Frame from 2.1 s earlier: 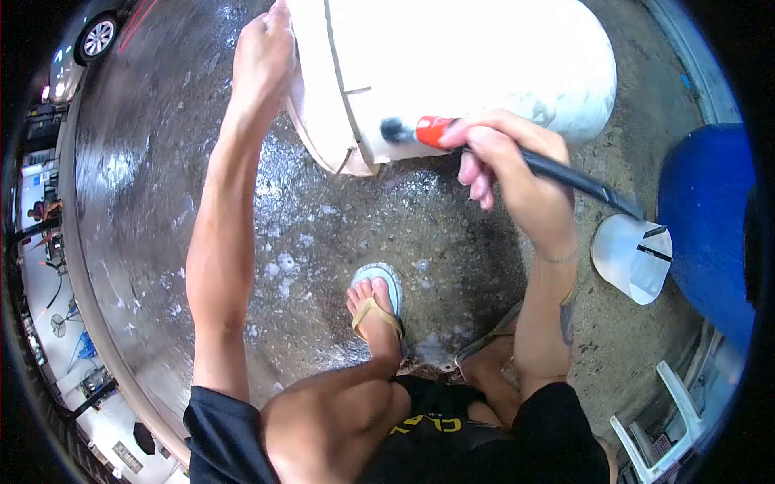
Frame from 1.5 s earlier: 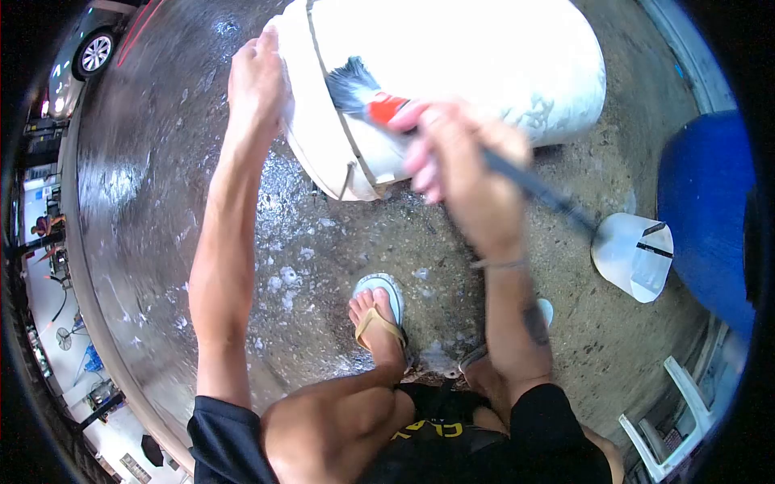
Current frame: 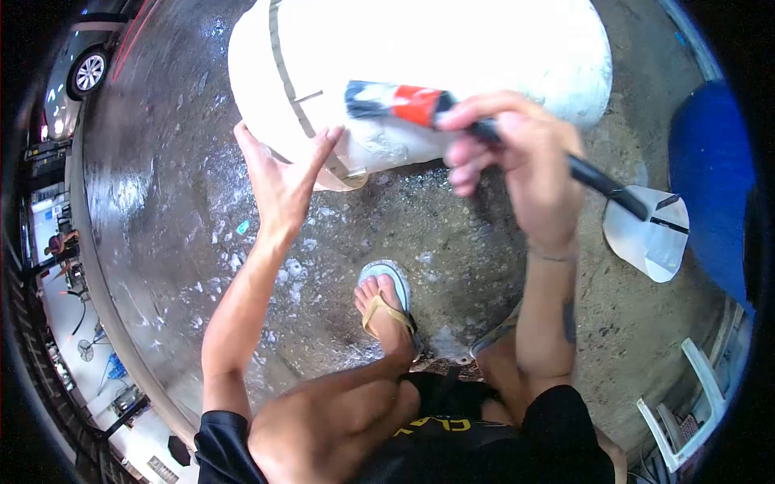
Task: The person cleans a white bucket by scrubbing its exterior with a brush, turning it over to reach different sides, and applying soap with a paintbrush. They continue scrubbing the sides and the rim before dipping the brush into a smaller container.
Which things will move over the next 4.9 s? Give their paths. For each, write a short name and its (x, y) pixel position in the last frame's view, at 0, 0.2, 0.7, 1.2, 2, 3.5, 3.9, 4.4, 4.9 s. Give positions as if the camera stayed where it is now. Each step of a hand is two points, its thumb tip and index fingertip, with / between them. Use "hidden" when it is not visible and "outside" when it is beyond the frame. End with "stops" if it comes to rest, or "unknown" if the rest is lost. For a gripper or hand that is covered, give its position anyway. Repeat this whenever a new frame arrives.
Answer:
large white bucket: (418, 75) (418, 81) (415, 92) (416, 91) (431, 84) (430, 80) (432, 80) (432, 78) (427, 81)
black brush with red collar: (494, 133) (430, 143) (357, 109) (315, 78) (430, 115) (420, 133) (445, 119) (410, 53) (329, 73)
left hand: (334, 130)/(258, 106) (323, 141)/(264, 101) (313, 153)/(261, 99) (312, 159)/(265, 102) (244, 54)/(268, 49) (253, 31)/(269, 30) (251, 39)/(263, 35) (245, 40)/(254, 35) (243, 49)/(258, 40)
right hand: (503, 109)/(443, 118) (404, 109)/(364, 134) (341, 109)/(328, 88) (300, 89)/(330, 119) (427, 77)/(379, 74) (409, 94)/(368, 102) (445, 69)/(398, 66) (359, 54)/(344, 92) (302, 60)/(337, 93)

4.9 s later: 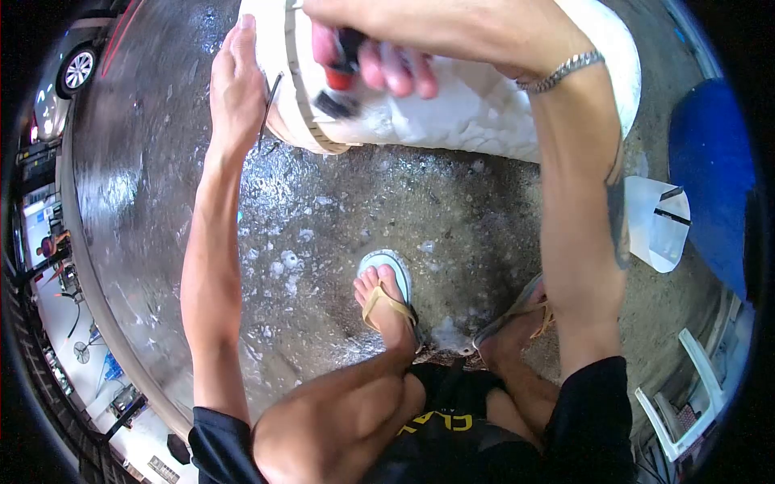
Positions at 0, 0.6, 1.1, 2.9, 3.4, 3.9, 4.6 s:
large white bucket: (436, 63) (441, 46) (435, 44) hidden hidden (431, 37) (438, 45)
black brush with red collar: (351, 36) (471, 78) (521, 21) (403, 145) (460, 123) (422, 101) (310, 6)
right hand: (321, 19)/(357, 60) (445, 23)/(399, 17) outside (372, 85)/(337, 91) (449, 57)/(408, 46) (414, 49)/(374, 47) outside

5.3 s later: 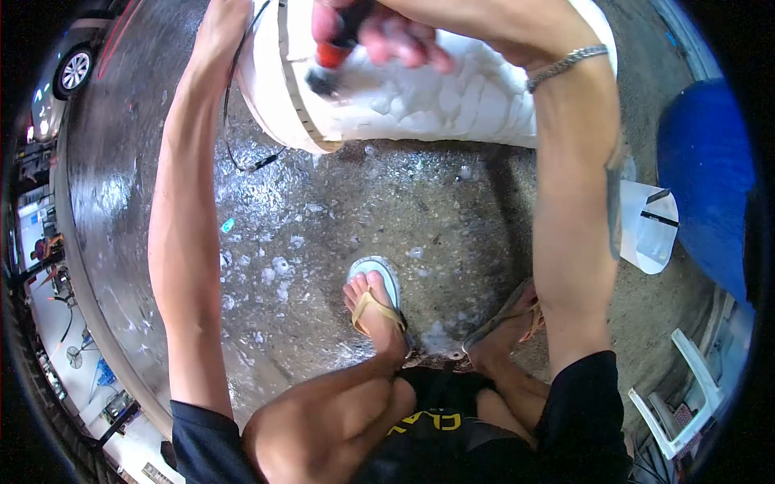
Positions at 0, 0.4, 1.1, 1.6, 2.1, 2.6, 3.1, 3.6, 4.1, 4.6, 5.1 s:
large white bucket: hidden hidden hidden (426, 62) (426, 61) (427, 59) (429, 55) (431, 32) (441, 32) (409, 55) (408, 56)
black brush with red collar: (351, 18) (328, 23) (335, 25) (354, 50) (358, 81) (346, 91) (327, 72) hidden (632, 199) (633, 218) (712, 262)
right hand: outside/(344, 48) (309, 28)/(329, 80) (292, 52)/(336, 96) (325, 86)/(346, 114) (319, 107)/(328, 119) (312, 101)/(349, 126) (302, 106)/(320, 115) (730, 215)/(721, 200) (626, 224)/(629, 229) (623, 230)/(625, 228) (696, 242)/(685, 255)

